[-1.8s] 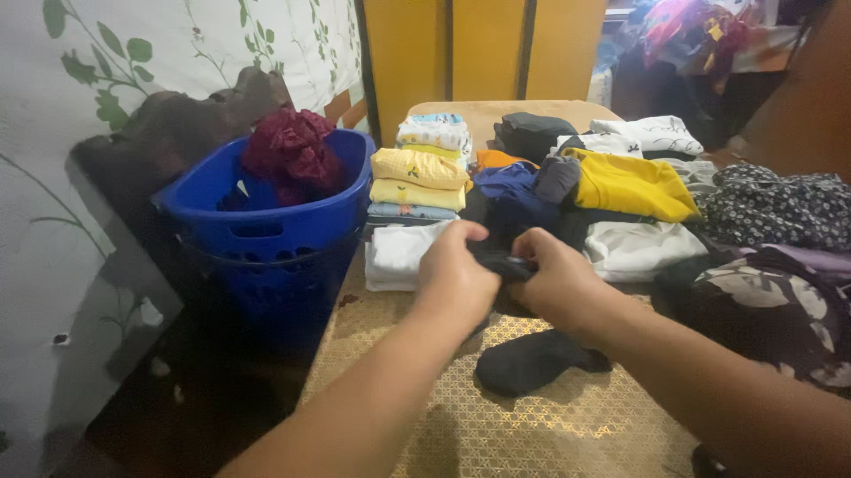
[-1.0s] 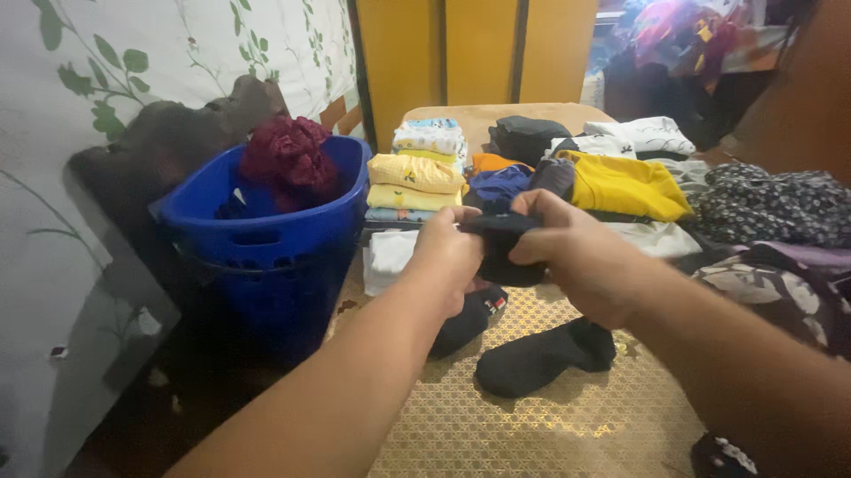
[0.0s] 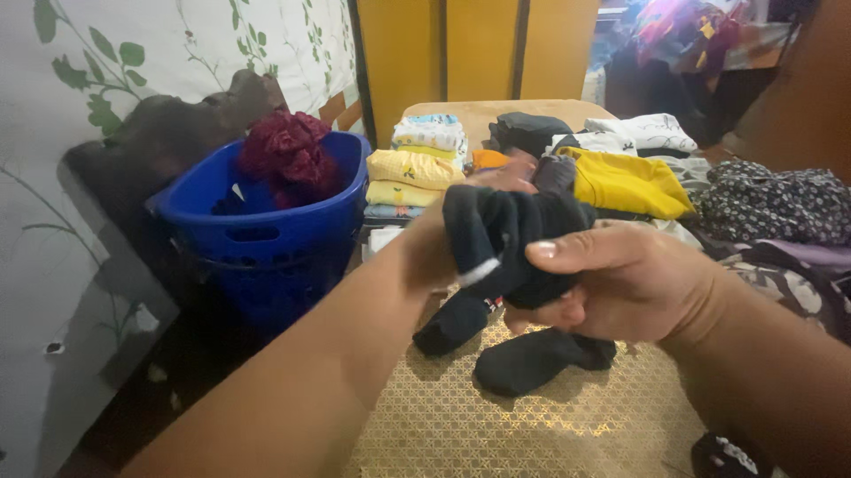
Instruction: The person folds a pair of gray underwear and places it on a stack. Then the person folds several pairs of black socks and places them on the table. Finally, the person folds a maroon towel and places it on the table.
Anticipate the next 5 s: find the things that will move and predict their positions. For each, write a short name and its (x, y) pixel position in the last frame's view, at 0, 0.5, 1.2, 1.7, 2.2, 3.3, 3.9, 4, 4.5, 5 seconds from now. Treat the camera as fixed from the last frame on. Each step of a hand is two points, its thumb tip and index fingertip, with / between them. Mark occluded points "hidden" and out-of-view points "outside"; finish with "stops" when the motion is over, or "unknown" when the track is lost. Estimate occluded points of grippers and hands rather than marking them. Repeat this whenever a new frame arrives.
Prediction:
black sock with white toe stripe: (516, 239) (511, 219) (537, 253) (494, 276) (452, 297) (441, 394) (444, 387) (445, 386) (479, 426) (526, 468)
left hand: (512, 142)/(545, 171) (386, 166)/(403, 172) (468, 256)/(470, 269) (474, 209)/(478, 216) (466, 227)/(468, 232) (445, 399)/(481, 379) (441, 394)/(472, 375) (438, 398)/(470, 376) (438, 430)/(472, 401) (521, 372)/(513, 341)
right hand: (538, 249)/(498, 246) (572, 224)/(571, 221) (622, 167)/(596, 187) (579, 216)/(567, 227) (531, 224)/(522, 232) (536, 437)/(522, 384) (539, 399)/(519, 375) (545, 378)/(538, 358) (604, 418)/(580, 414) outside/(712, 461)

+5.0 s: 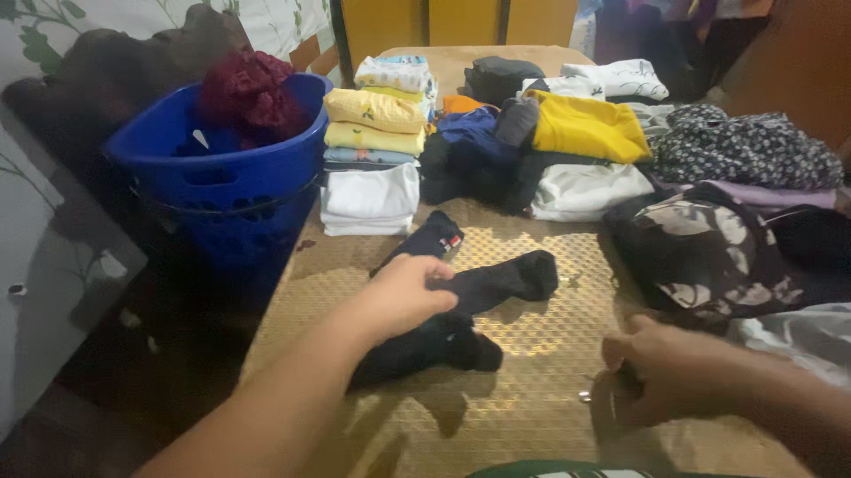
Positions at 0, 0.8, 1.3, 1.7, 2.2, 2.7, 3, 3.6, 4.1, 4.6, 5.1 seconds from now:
black Fila ankle sock: (628, 381) (616, 278) (587, 255) (561, 259) (558, 247) (506, 254) (465, 226) (467, 186) (493, 185) (503, 202) (546, 201)
left hand: (453, 302)/(451, 276) (607, 254)/(599, 248) (582, 239)/(574, 203) (526, 237)/(513, 206) (542, 204)/(516, 188) (482, 170)/(513, 189) (418, 176)/(424, 194) (383, 157)/(389, 148) (385, 197)/(387, 190) (399, 205)/(382, 192) (405, 180)/(387, 168)
right hand: (621, 405)/(623, 376) (608, 275)/(606, 249) (604, 229)/(586, 223) (583, 258)/(565, 252) (558, 230)/(532, 207) (541, 267)/(480, 268) (487, 230)/(444, 222) (533, 201)/(524, 200) (582, 177)/(569, 154) (579, 199)/(565, 204) (599, 140)/(556, 171)

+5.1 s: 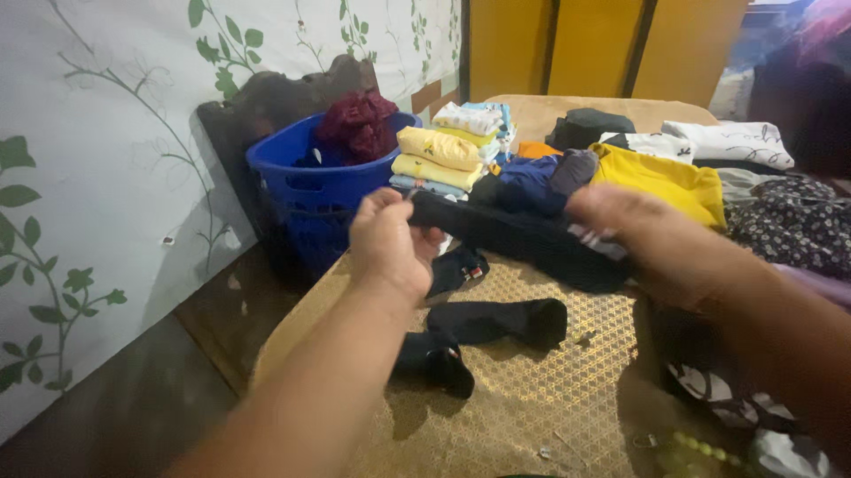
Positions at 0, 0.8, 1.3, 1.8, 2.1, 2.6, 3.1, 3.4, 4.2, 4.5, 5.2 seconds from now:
black Fila ankle sock: (457, 271) (457, 271) (457, 271) (457, 271) (457, 271) (457, 271) (457, 271) (441, 273) (485, 230) (496, 245) (567, 273)
black Fila ankle sock: (521, 239) (483, 222) (478, 225) (462, 253) (425, 263) (437, 291) (482, 319) stops
left hand: (409, 201)/(396, 189) (420, 206)/(420, 199) (401, 217)/(398, 207) (419, 203)/(436, 212) (447, 222)/(455, 219) (461, 254)/(464, 231) (458, 294)/(456, 274) (426, 286)/(415, 273) (435, 217)/(431, 187) (433, 215)/(431, 205) (420, 210)/(432, 218)
right hand: (577, 190)/(549, 215) (546, 208)/(542, 229) (567, 176)/(563, 191) (477, 193)/(481, 204) (486, 180)/(486, 198) (497, 257)/(491, 269) (535, 299)/(539, 304) (561, 283)/(574, 280) (552, 209)/(549, 219) (560, 234)/(559, 245) (587, 197)/(591, 217)

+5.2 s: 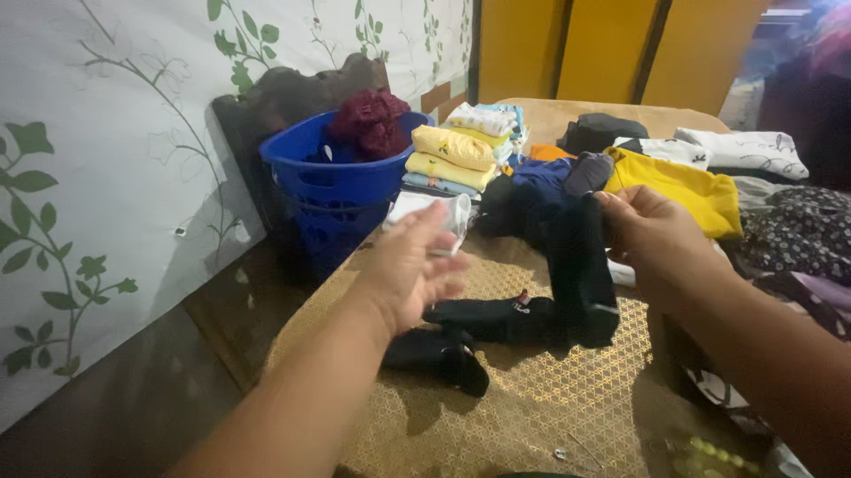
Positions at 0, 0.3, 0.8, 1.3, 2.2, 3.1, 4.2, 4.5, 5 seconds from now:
black Fila ankle sock: (580, 270) (555, 268) (564, 268) (516, 257) (481, 273) (450, 296) (468, 270) (477, 267) (479, 253)
black Fila ankle sock: (492, 319) (492, 319) (492, 319) (492, 319) (492, 319) (465, 326) (481, 227) (484, 241) (489, 221)
left hand: (441, 203)/(450, 212) (530, 252)/(519, 284) (463, 234)/(462, 255) (447, 237)/(453, 244) (462, 261)/(467, 275) (466, 290)/(462, 292) (476, 256)/(505, 254) (486, 260)/(500, 249) (468, 261)/(487, 189)
right hand: (602, 196)/(605, 216) (578, 188)/(593, 206) (582, 176)/(611, 171) (559, 188)/(574, 191) (558, 241)/(585, 231) (451, 338)/(464, 284) (464, 322)/(472, 241) (491, 305)/(484, 266) (493, 301)/(496, 255)

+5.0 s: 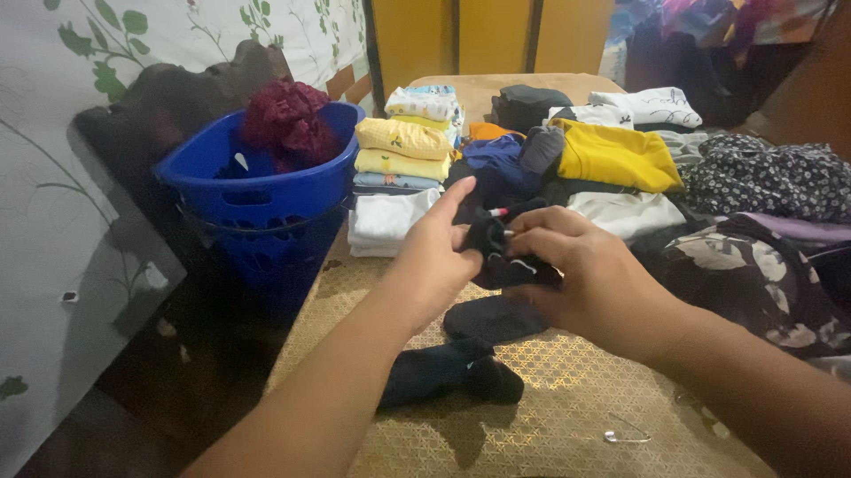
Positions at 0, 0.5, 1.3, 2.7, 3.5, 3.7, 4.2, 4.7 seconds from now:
black Fila ankle sock: (505, 258) (525, 258) (576, 156) (562, 209) (576, 259) stops
plain black sock: (495, 319) (495, 319) (495, 319) (534, 309) (518, 278) (484, 273) (424, 318) (430, 361)
left hand: (475, 264)/(477, 183) (497, 232)/(512, 220) (570, 198)/(540, 158) (449, 355)/(451, 325) (460, 280)/(458, 269) (425, 271)/(420, 268) (393, 324)/(400, 296) (392, 359)/(390, 342)
right hand: (521, 304)/(515, 254) (526, 289)/(519, 250) (552, 166)/(581, 133) (567, 257)/(550, 235) (502, 267)/(499, 268) (500, 244)/(494, 240) (459, 312)/(457, 266) (483, 351)/(499, 341)

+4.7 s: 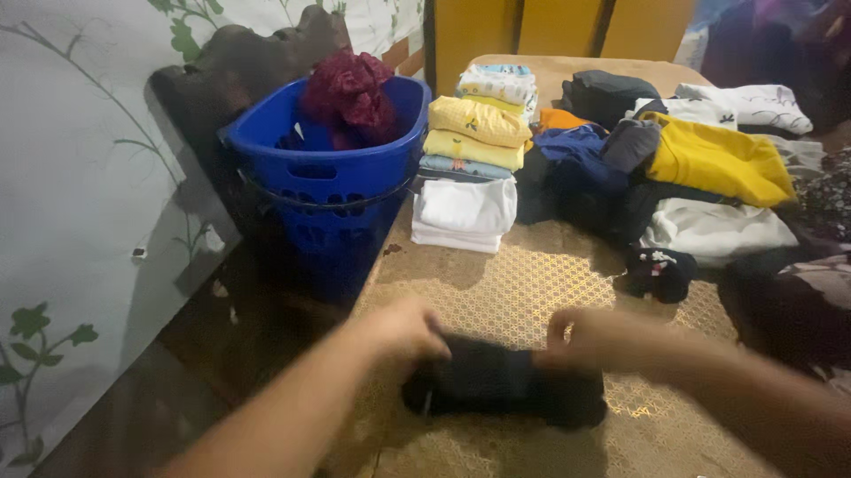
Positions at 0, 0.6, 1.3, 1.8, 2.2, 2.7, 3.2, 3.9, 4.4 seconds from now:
black sock with white toe stripe: (499, 397) (560, 375) hidden hidden hidden hidden hidden hidden hidden
plain black sock: (492, 368) (539, 325) (568, 217) (567, 228) (561, 244) stops
maroon towel: (350, 96) (350, 96) (350, 96) (350, 96) (350, 96) (350, 96) (350, 96) (329, 88) (361, 88)
left hand: (449, 358)/(445, 339) (495, 307)/(497, 291) (543, 206)/(531, 200) (547, 236)/(525, 222) (508, 202)/(491, 205) (381, 195)/(390, 202) (307, 144)/(316, 151) (334, 58)/(363, 94) (367, 74)/(380, 77)
right hand: (547, 363)/(561, 353) (544, 341)/(540, 311) (565, 233)/(577, 190) (543, 262)/(542, 230) (534, 175)/(535, 148) (420, 190)/(420, 189) (332, 158)/(339, 151) (353, 107)/(363, 100) (355, 118)/(358, 120)

